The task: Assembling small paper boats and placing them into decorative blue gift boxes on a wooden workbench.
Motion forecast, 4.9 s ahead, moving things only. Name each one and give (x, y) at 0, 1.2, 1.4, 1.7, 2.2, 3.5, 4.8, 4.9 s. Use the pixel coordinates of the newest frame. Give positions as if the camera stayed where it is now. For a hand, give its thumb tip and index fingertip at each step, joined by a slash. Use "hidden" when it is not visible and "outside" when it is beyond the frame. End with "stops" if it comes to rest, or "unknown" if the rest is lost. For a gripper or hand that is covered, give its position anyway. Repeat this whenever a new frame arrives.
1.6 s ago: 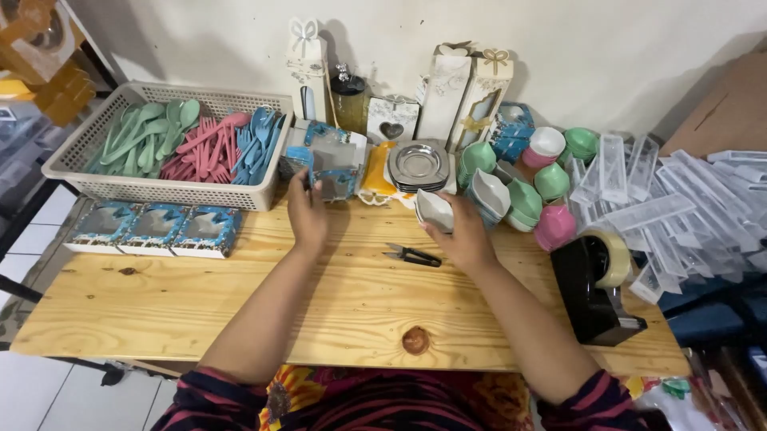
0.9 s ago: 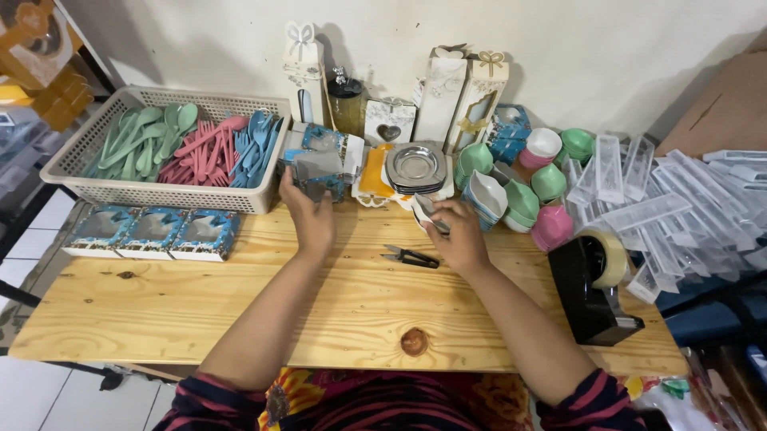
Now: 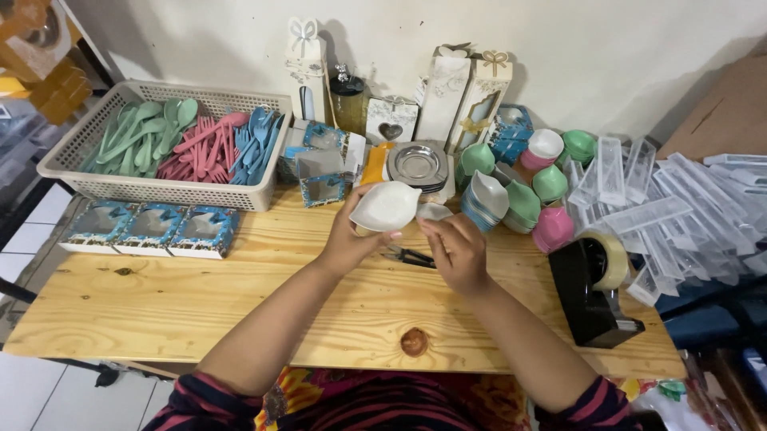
white leaf-shaped dish: (385, 207) (362, 202) (365, 209) (372, 214) (373, 217) stops
black thread snips: (411, 257) (404, 248) (420, 224) (423, 229) (427, 233) (429, 233) stops
left hand: (402, 238)/(382, 186) (372, 197)/(360, 183) (374, 198)/(365, 187) (378, 204)/(368, 194) (388, 203)/(378, 195) stops
right hand: (429, 226)/(418, 221) (405, 259)/(394, 239) (420, 232)/(411, 212) (423, 231)/(415, 217) (423, 231)/(415, 221) stops

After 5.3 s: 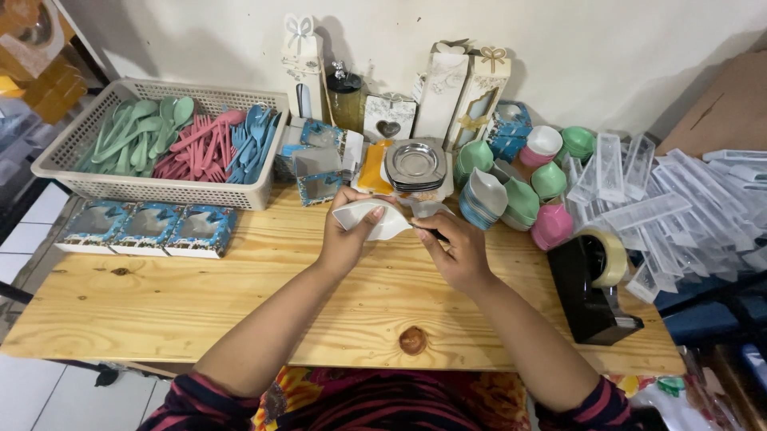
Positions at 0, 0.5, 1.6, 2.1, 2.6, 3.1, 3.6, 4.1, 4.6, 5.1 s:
left hand: (385, 205)/(373, 198) (385, 204)/(373, 197) (382, 203)/(373, 198) (383, 205)/(373, 199) (380, 207)/(372, 201) (383, 206)/(374, 201) (389, 211)/(371, 192) (397, 218)/(384, 204) stops
right hand: (419, 226)/(414, 223) (423, 226)/(418, 217) (424, 225)/(421, 216) (421, 228)/(416, 223) (419, 227)/(416, 224) (419, 229)/(415, 225) (423, 246)/(420, 224) (422, 245)/(415, 224) (425, 244)/(412, 231) (428, 244)/(419, 228)

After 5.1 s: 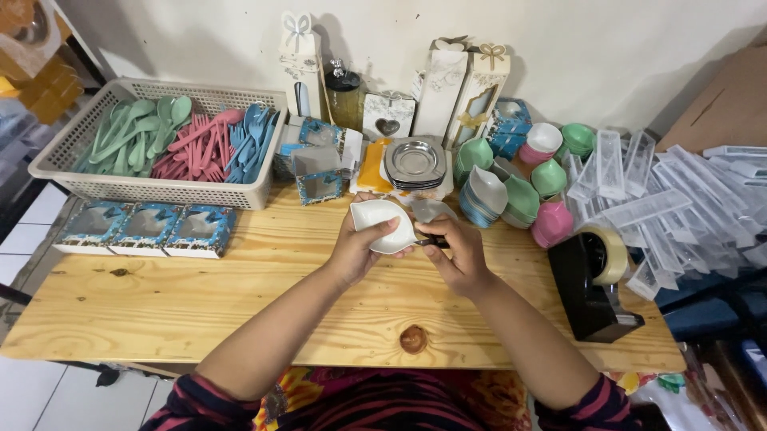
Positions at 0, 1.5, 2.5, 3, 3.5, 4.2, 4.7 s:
black thread snips: (431, 241) (431, 245) (429, 245) (423, 245) (422, 243) (443, 239) (452, 228)
right hand: (427, 243)/(418, 227) (423, 248)/(426, 232) (420, 248)/(420, 235) (419, 254)/(423, 236) (420, 255)/(425, 236) (412, 232)/(417, 227) (442, 219)/(436, 222)

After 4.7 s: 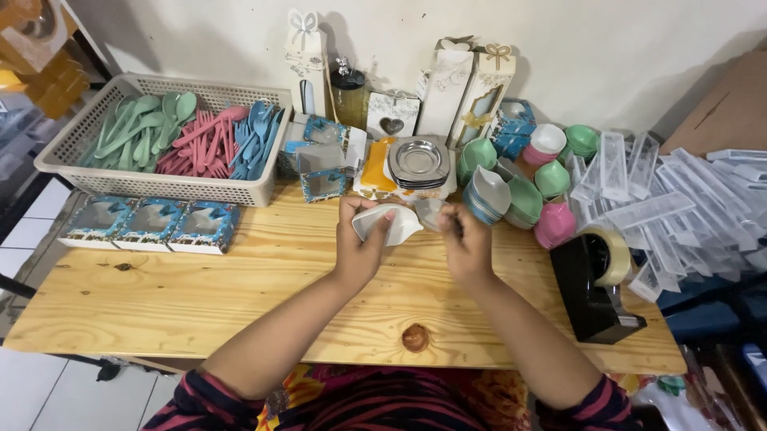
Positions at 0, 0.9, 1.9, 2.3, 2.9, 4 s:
white leaf-shaped dish: (387, 224) (400, 239) (407, 252) (405, 251) (406, 254) (398, 261)
black thread snips: (455, 227) (438, 219) (422, 237) (421, 240) (424, 242) (450, 237)
left hand: (391, 214)/(376, 206) (422, 267)/(425, 227) (418, 277)/(429, 237) (414, 276)/(426, 240) (412, 276)/(424, 241) (396, 272)/(420, 238)
right hand: (446, 219)/(440, 221) (440, 233)/(430, 199) (427, 245)/(413, 215) (426, 249)/(412, 214) (433, 247)/(408, 220) (419, 254)/(421, 219)

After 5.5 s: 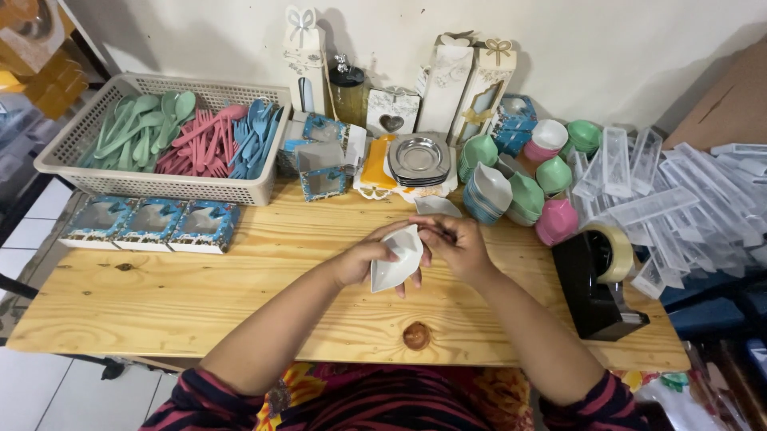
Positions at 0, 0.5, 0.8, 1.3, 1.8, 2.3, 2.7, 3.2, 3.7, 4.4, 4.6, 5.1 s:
white leaf-shaped dish: (395, 257) (393, 262) (392, 274) (386, 274) (384, 274) (387, 274) (383, 275) (381, 277) (382, 278) (387, 267) (390, 266) (391, 215)
black thread snips: (445, 236) (445, 236) (425, 253) (424, 254) (423, 252) (427, 247) (422, 257) (422, 259) (422, 260) (451, 239) stops
left hand: (394, 260)/(429, 224) (390, 257)/(420, 240) (389, 268)/(434, 255) (386, 269)/(432, 260) (382, 266)/(425, 272) (384, 268)/(427, 266) (383, 265)/(425, 277) (383, 269)/(424, 274) (382, 271)/(422, 279) (388, 261)/(425, 255) (393, 258)/(425, 250) (392, 205)/(388, 198)
right hand: (421, 234)/(414, 218) (448, 246)/(429, 213) (430, 258)/(406, 223) (432, 259)/(401, 228) (433, 248)/(397, 238) (437, 241)/(405, 238) (425, 266)/(405, 229) (428, 265)/(402, 237) (432, 264)/(401, 242) (419, 239)/(418, 235) (420, 248)/(423, 230) (421, 231)/(427, 232)

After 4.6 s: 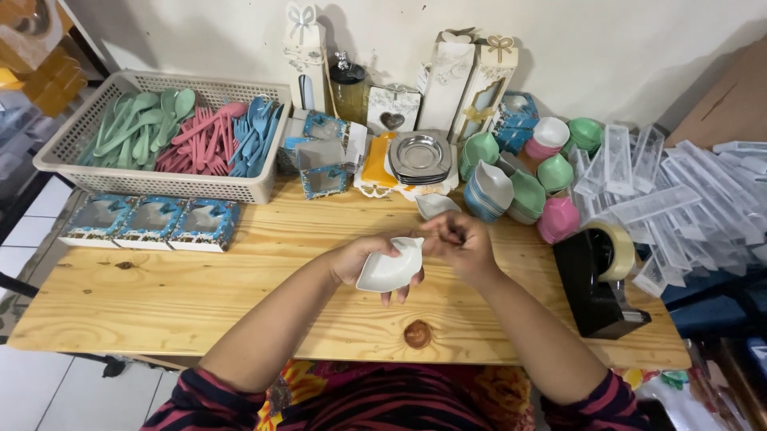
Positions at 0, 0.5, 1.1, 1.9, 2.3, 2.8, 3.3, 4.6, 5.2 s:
white leaf-shaped dish: (391, 265) (392, 214) (388, 216) (396, 225) (395, 227) (394, 225) (397, 227) stops
black thread snips: (454, 236) (452, 237) (417, 236) (414, 232) (406, 244) (399, 247) (397, 249) (422, 250) (428, 257)
left hand: (395, 257)/(426, 248) (393, 203)/(389, 196) (391, 214)/(386, 185) (400, 227)/(399, 190) (401, 229)/(400, 192) (396, 227)/(398, 188) (401, 231)/(400, 192) (403, 232)/(406, 190) (419, 231)/(419, 188)
right hand: (421, 247)/(425, 229) (422, 229)/(428, 230) (418, 237)/(411, 218) (411, 234)/(409, 217) (407, 247)/(403, 232) (401, 252)/(398, 234) (402, 252)/(398, 234) (397, 250)/(401, 223) (397, 250)/(396, 247)

